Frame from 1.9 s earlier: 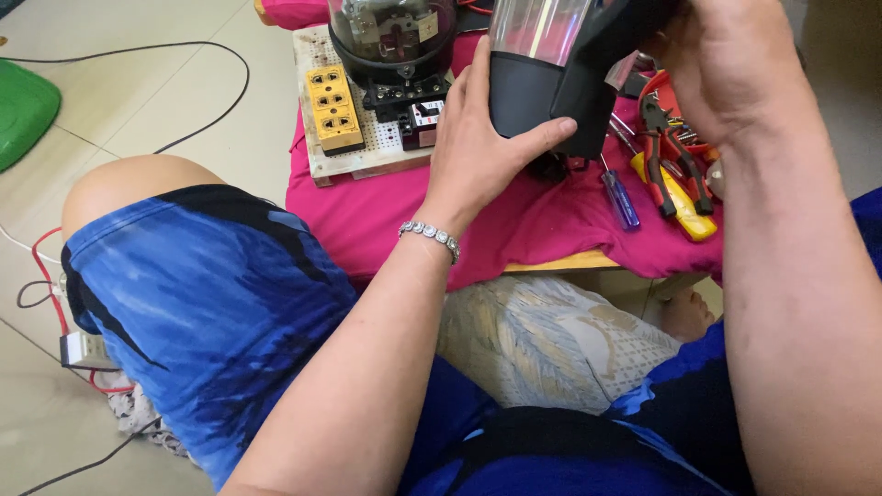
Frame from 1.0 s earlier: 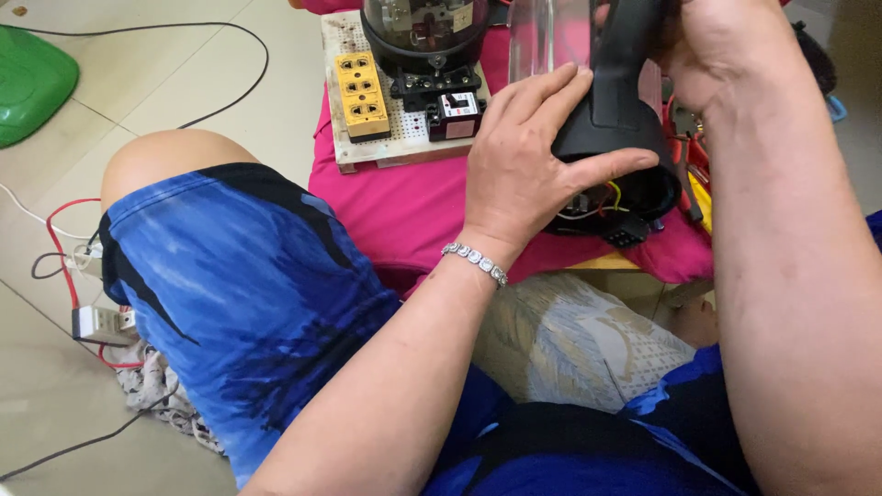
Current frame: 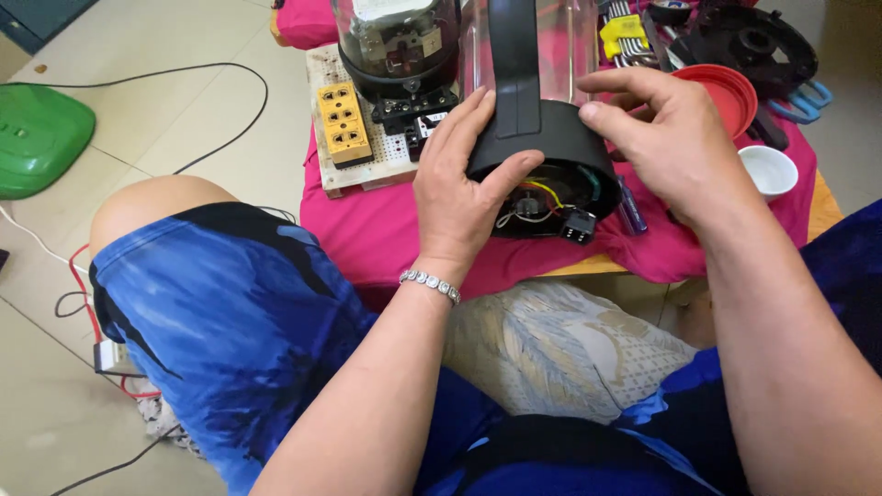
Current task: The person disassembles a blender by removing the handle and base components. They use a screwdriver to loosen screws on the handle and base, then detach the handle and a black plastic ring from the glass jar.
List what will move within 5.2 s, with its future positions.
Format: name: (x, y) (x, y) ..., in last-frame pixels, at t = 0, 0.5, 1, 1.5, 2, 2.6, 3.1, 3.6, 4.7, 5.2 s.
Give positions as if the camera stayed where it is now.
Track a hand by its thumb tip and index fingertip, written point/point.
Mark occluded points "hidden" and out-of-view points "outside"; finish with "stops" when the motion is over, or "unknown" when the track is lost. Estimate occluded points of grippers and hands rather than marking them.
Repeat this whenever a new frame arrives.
glass blender jar with black handle and base: (535, 96) (554, 93) (562, 92) (566, 92) (546, 103) (545, 124) (541, 125) stops
left hand: (539, 157)/(492, 98) (526, 154)/(492, 100) (503, 141)/(480, 103) (492, 121)/(481, 94) (521, 77)/(474, 83) (480, 84)/(479, 75) (481, 82)/(480, 71) (477, 81)/(476, 73) (474, 84)/(478, 72) (476, 85)/(476, 66)
right hand: (591, 115)/(579, 84) (592, 129)/(582, 93) (586, 120)/(580, 94) (617, 96)/(610, 103) (602, 124)/(569, 126) (528, 195)/(580, 148) (581, 172)/(600, 173) (634, 206)/(650, 204) (708, 167)/(718, 161) (696, 158)/(708, 158)

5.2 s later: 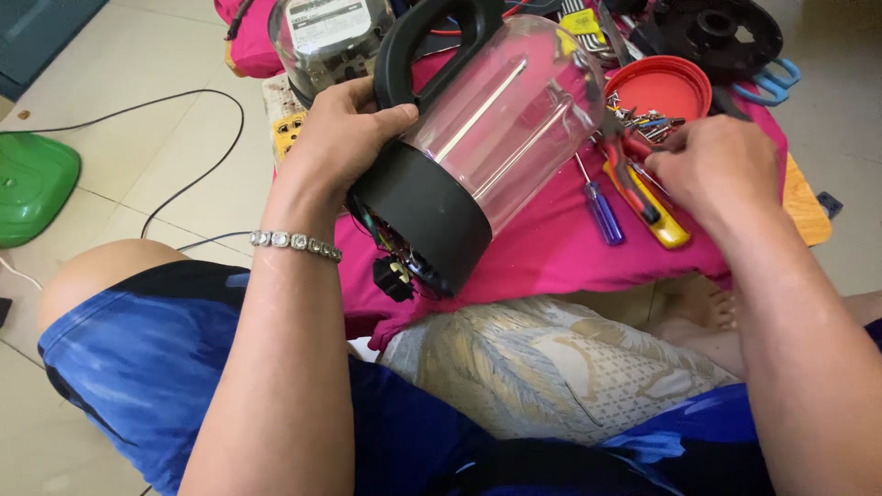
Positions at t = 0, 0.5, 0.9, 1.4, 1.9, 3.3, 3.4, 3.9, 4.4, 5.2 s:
glass blender jar with black handle and base: (477, 149) (479, 146) (482, 142) (482, 147) (478, 151) (487, 168) (489, 167) stops
red and black pliers: (624, 154) (603, 31) (589, 48) (568, 74) stops
long screwdriver with clear red handle: hidden (643, 176) (643, 176) (643, 176) (641, 174) (596, 148) (597, 151) (617, 173) (620, 171) (600, 138)
left hand: (406, 118)/(409, 95) (406, 118)/(406, 88) (407, 118)/(410, 90) (407, 120)/(413, 94) (408, 121)/(414, 94) (420, 139)/(425, 105) (423, 141)/(426, 103) (430, 142)/(427, 107) (432, 140)/(431, 111) (432, 138)/(429, 104)
right hand: (657, 158)/(672, 156) (630, 59)/(641, 45) (574, 57)/(592, 58) (656, 152)/(671, 145) (645, 173)/(665, 168) (628, 156)/(595, 156) (632, 159)/(598, 158) (659, 149)/(624, 183) (659, 166)/(605, 169) (649, 175)/(603, 135)

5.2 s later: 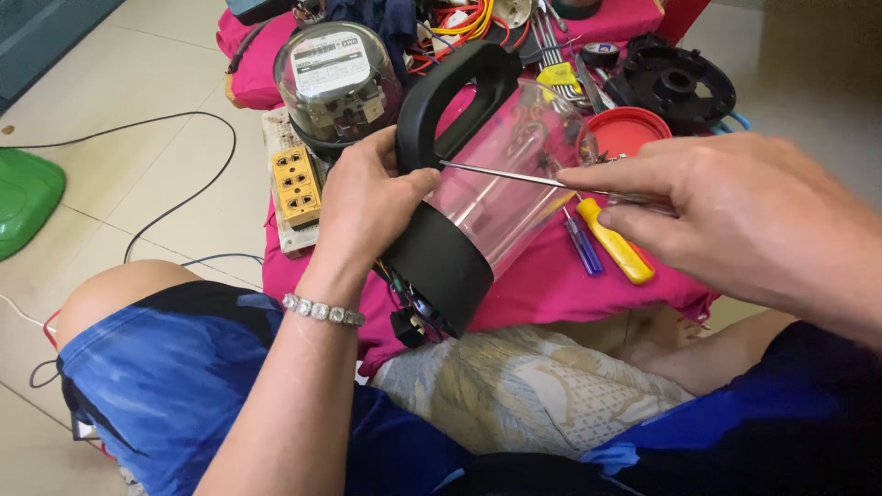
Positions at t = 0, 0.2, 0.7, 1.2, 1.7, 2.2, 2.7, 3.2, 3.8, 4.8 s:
long screwdriver with clear red handle: (572, 186) (570, 203) (570, 192) (560, 180) (539, 176) (577, 203) (560, 192) (579, 215) (577, 197) (554, 179)
right hand: (611, 222)/(574, 185) (593, 228)/(558, 199) (588, 214)/(551, 189) (585, 192)/(546, 173) (571, 180)/(518, 183) (601, 186)/(607, 222) (614, 232)/(562, 187) (596, 204)/(549, 209) (597, 217)/(552, 195) (598, 191)/(528, 186)

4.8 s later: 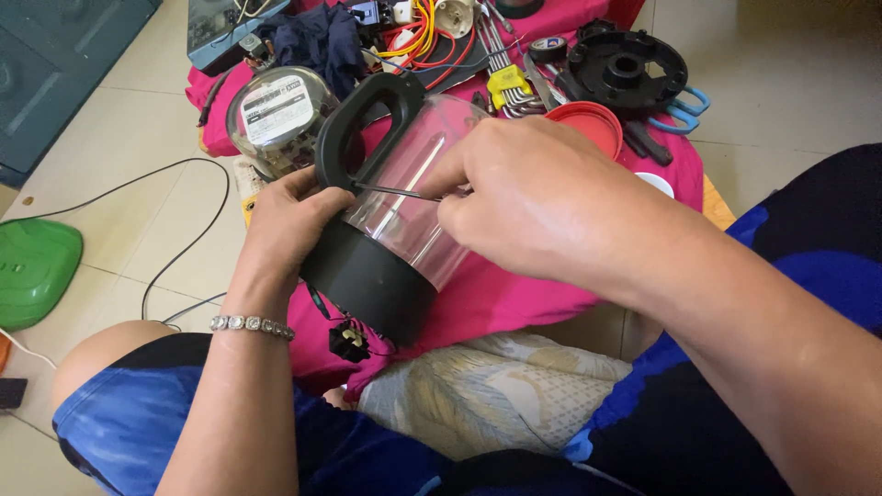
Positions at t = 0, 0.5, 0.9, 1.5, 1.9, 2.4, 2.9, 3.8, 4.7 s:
long screwdriver with clear red handle: (441, 200) (434, 197) (431, 195) (432, 194) (437, 194) (438, 196) (436, 193) (507, 192) (522, 238)
right hand: (471, 210)/(420, 208) (463, 206)/(411, 208) (458, 198)/(426, 215) (453, 197)/(464, 194) (445, 201)/(444, 202) (456, 200)/(439, 219) (457, 197)/(456, 227) (518, 184)/(503, 210) (536, 260)/(522, 244)

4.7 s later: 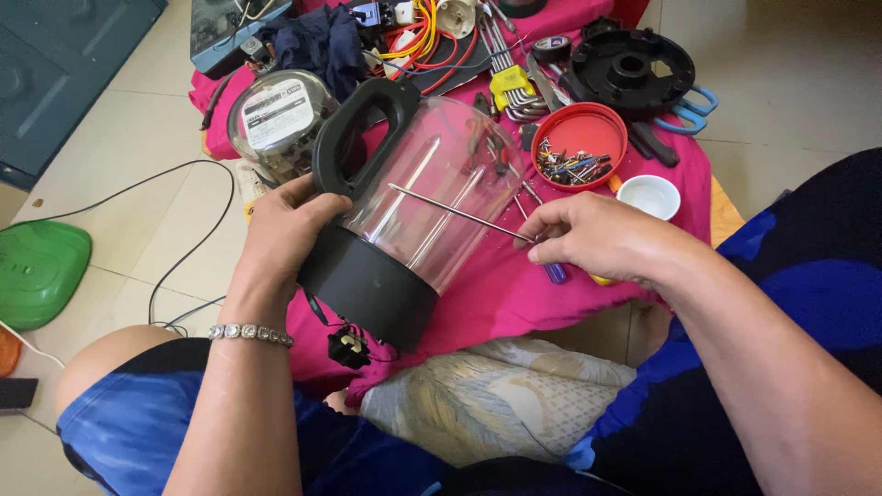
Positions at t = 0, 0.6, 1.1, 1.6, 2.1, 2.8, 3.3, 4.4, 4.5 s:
long screwdriver with clear red handle: (524, 238) (505, 186) (475, 184) (455, 184) (410, 184) (448, 208) (437, 214) (466, 230) (470, 229)
right hand: (538, 261)/(524, 245) (532, 212)/(497, 184) (500, 198)/(478, 176) (479, 194)/(457, 167) (436, 178)/(438, 190) (465, 218)/(446, 208) (487, 231)/(436, 194) (475, 228)/(454, 227) (483, 242)/(454, 227)

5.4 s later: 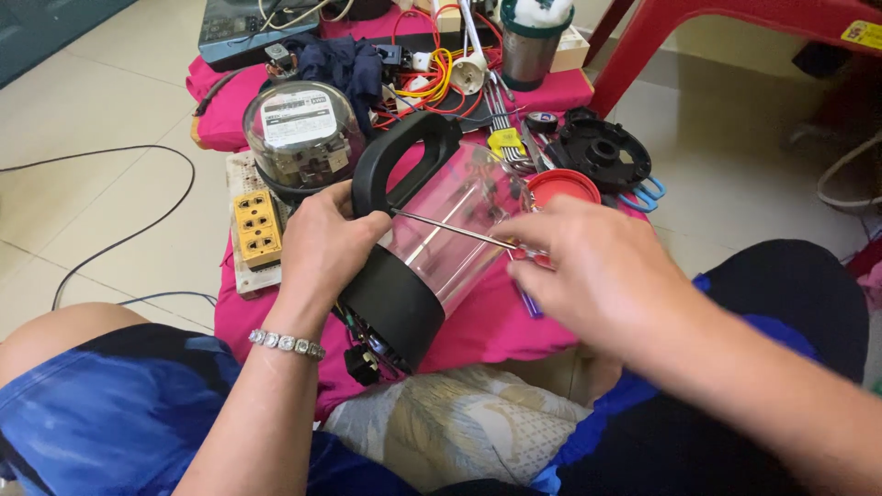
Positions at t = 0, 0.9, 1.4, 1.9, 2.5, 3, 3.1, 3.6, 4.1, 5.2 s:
long screwdriver with clear red handle: (507, 247) (494, 240) (501, 253) (494, 235) (515, 251) (507, 230) (516, 231) (517, 236) (508, 223) (518, 243)
right hand: (521, 263)/(503, 235) (535, 275)/(500, 251) (532, 279)/(493, 246) (535, 266)/(500, 228) (528, 262)/(518, 251) (542, 256)/(509, 226) (536, 252)/(512, 219) (538, 243)/(526, 239) (535, 245)/(516, 218) (539, 254)/(521, 233)

